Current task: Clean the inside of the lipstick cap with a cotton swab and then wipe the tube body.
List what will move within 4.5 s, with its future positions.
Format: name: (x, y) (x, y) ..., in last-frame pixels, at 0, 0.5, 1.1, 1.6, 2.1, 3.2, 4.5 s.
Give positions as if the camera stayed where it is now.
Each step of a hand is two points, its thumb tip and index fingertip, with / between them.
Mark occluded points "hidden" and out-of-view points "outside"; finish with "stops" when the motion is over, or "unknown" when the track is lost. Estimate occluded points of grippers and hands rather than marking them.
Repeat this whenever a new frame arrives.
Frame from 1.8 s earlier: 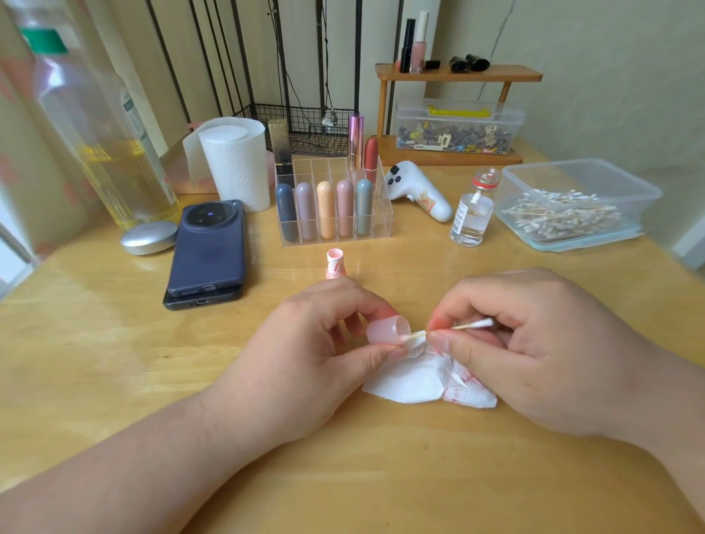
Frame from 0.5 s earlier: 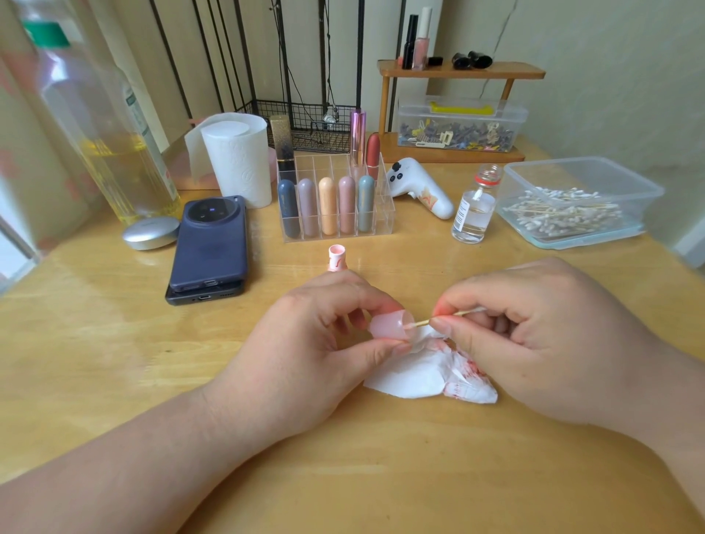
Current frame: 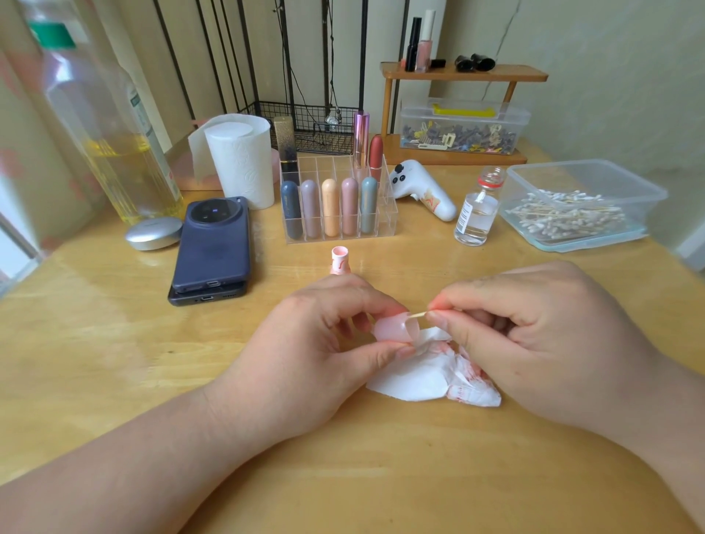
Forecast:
translucent pink lipstick cap: (395, 328) (393, 325) (390, 322) (388, 317) (388, 313) (389, 339) (393, 308)
wooden cotton swab: (423, 315) (418, 327) (439, 322) (434, 320) (525, 274) (520, 308) hidden
left hand: (411, 351)/(410, 324) (412, 347)/(408, 321) (409, 344)/(405, 318) (407, 334)/(403, 308) (410, 333)/(397, 318) (401, 356)/(398, 330) (409, 327)/(415, 328)
right hand: (440, 314)/(450, 339) (431, 320)/(443, 350) (432, 323)/(442, 337) (436, 320)/(438, 326) (508, 270)/(513, 265) (502, 283)/(520, 291) (438, 321)/(419, 303)

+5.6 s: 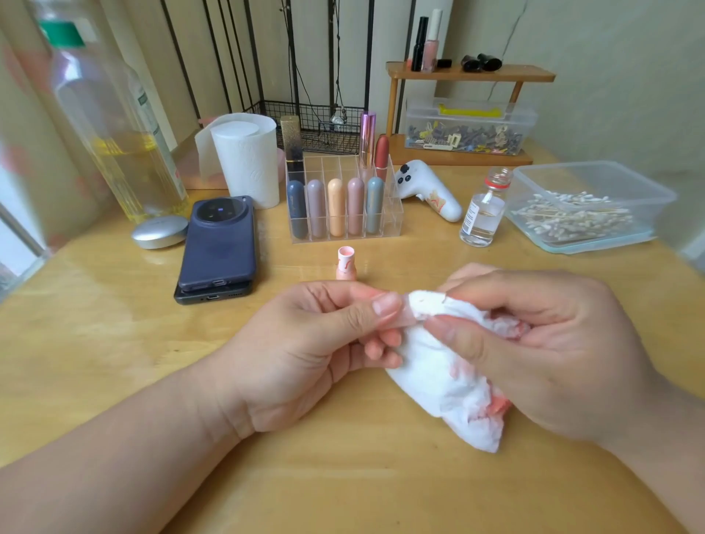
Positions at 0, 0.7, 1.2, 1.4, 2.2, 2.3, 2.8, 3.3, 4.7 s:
translucent pink lipstick cap: (401, 315) (401, 316) (396, 316) (404, 317) (401, 316) (406, 316) (412, 322) (388, 300) (363, 304)
stained white tissue: (449, 369) (443, 373) (435, 371) (434, 373) (452, 373) (448, 367) (456, 381) (456, 366) (445, 390)
left hand: (407, 311)/(416, 326) (403, 315)/(407, 325) (389, 286)/(413, 359) (406, 315)/(408, 351) (411, 312)/(410, 340) (397, 295)/(420, 367) (408, 311)/(415, 342) (411, 307)/(400, 304) (378, 318)/(370, 301)
right hand: (432, 319)/(436, 327) (417, 344)/(417, 322) (425, 321)/(433, 337) (407, 344)/(449, 346) (423, 338)/(464, 336) (427, 332)/(462, 336) (426, 336)/(464, 340) (441, 333)/(481, 296) (436, 335)/(432, 317)

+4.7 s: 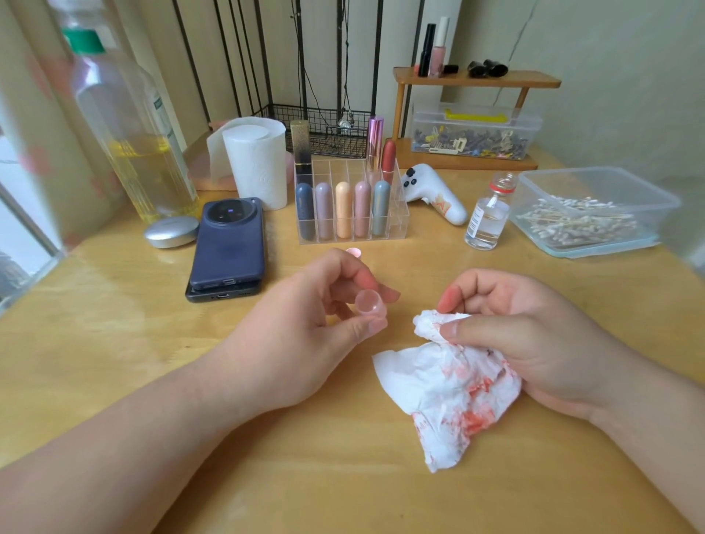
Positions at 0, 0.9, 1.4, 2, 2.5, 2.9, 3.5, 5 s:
translucent pink lipstick cap: (370, 304) (362, 318) (362, 318) hidden hidden hidden hidden hidden
stained white tissue: (449, 388) (448, 389) (449, 386) (506, 334) (427, 364) (432, 351) (445, 307) (467, 353)
pink lipstick tube: (354, 252) (354, 252) (344, 256) (446, 279) (448, 291) (450, 299) (433, 301) (468, 320)
left hand: (385, 318)/(376, 301) (359, 259)/(340, 227) (356, 252)/(322, 207) (425, 312)/(447, 303) (443, 372)/(427, 324) (424, 302)/(435, 320) (418, 321)/(425, 310) (449, 351)/(471, 357)
right hand: (441, 335)/(437, 318) (437, 337)/(436, 320) (443, 328)/(436, 310) (524, 293)/(509, 294) (455, 322)/(436, 314) (458, 330)/(438, 272) (469, 315)/(430, 285) (477, 340)/(455, 311)

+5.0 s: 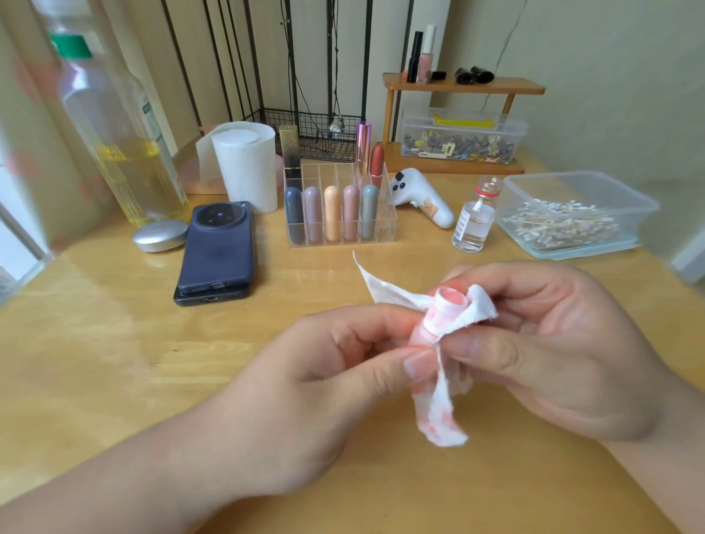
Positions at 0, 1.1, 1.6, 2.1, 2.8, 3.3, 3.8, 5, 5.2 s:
stained white tissue: (443, 352) (438, 357) (440, 361) (448, 368) (438, 368) (443, 380) (450, 371) (457, 363) (445, 359)
pink lipstick tube: (437, 319) (429, 319) (427, 313) (435, 314) (421, 310) (421, 317) (430, 317) (447, 332) (445, 318)
left hand: (428, 351)/(450, 357) (439, 363)/(440, 364) (436, 370)/(432, 385) (432, 355)/(444, 391) (443, 367)/(440, 384) (447, 381)/(418, 391) (446, 390)/(425, 385) (443, 358)/(469, 410) (443, 365)/(460, 383)
right hand: (452, 339)/(432, 312) (431, 323)/(420, 342) (433, 318)/(410, 347) (431, 324)/(416, 350) (457, 297)/(451, 349) (440, 315)/(407, 338) (433, 324)/(405, 334) (433, 332)/(420, 342) (445, 330)/(431, 346)

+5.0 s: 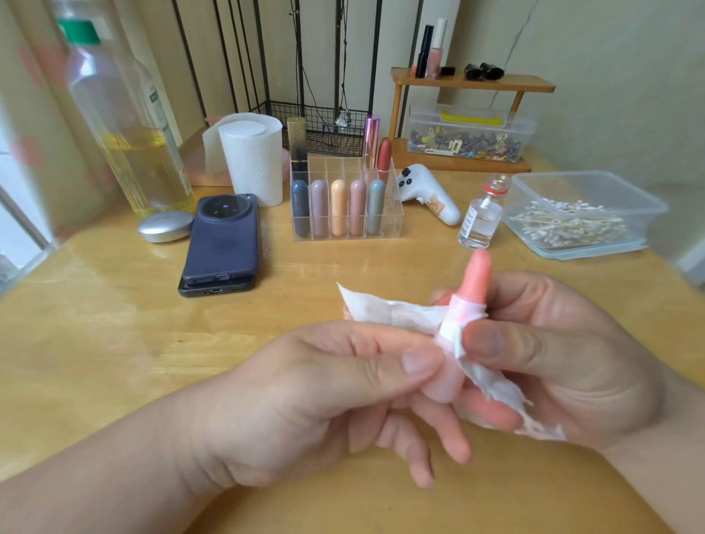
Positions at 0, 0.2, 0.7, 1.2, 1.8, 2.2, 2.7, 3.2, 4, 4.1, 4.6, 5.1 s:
stained white tissue: (468, 358) (456, 354) (452, 360) (456, 366) (458, 365) (456, 386) (458, 376) (436, 348) (461, 353) (465, 354) (466, 358) (469, 363)
pink lipstick tube: (458, 327) (456, 313) (447, 315) (440, 323) (448, 318) (443, 319) (436, 315) (424, 315) (457, 309) (462, 307) (464, 314) (464, 318)
left hand: (454, 353)/(478, 406) (453, 360)/(470, 378) (441, 357)/(458, 391) (447, 366)/(451, 398) (447, 360)/(459, 386) (454, 368)/(438, 377) (470, 368)/(430, 361) (474, 399)/(415, 368) (449, 377)/(435, 360) (453, 362)/(449, 364) (438, 341)/(460, 377) (444, 359)/(455, 378)
right hand: (444, 327)/(431, 336) (457, 324)/(440, 341) (441, 320)/(434, 340) (434, 332)/(422, 346) (445, 326)/(427, 338) (445, 327)/(426, 334) (445, 333)/(432, 333) (441, 354)/(404, 345) (479, 365)/(462, 323) (466, 361)/(466, 320) (471, 368)/(455, 325) (465, 372)/(456, 331)

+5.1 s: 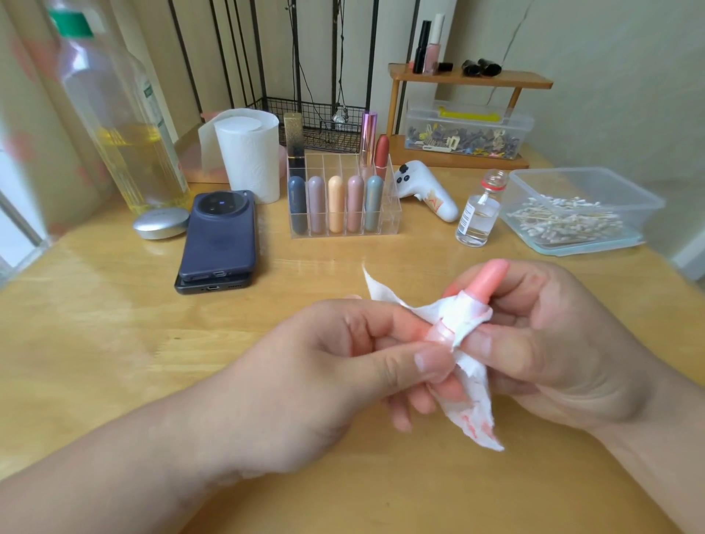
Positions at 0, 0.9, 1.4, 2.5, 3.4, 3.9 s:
stained white tissue: (467, 358) (490, 351) (490, 302) (490, 283) (476, 302) (478, 298)
pink lipstick tube: (463, 313) (417, 277) (413, 264) (426, 271) (433, 282) (433, 277)
left hand: (443, 353)/(453, 373) (423, 310)/(437, 340) (417, 316)/(439, 308) (434, 324)/(436, 311) (425, 326)/(453, 328) (420, 318)/(436, 344)
right hand: (464, 366)/(455, 326) (514, 321)/(478, 311) (499, 237)/(432, 220) (457, 292)/(437, 283) (462, 306)/(416, 311) (476, 301)/(418, 298)

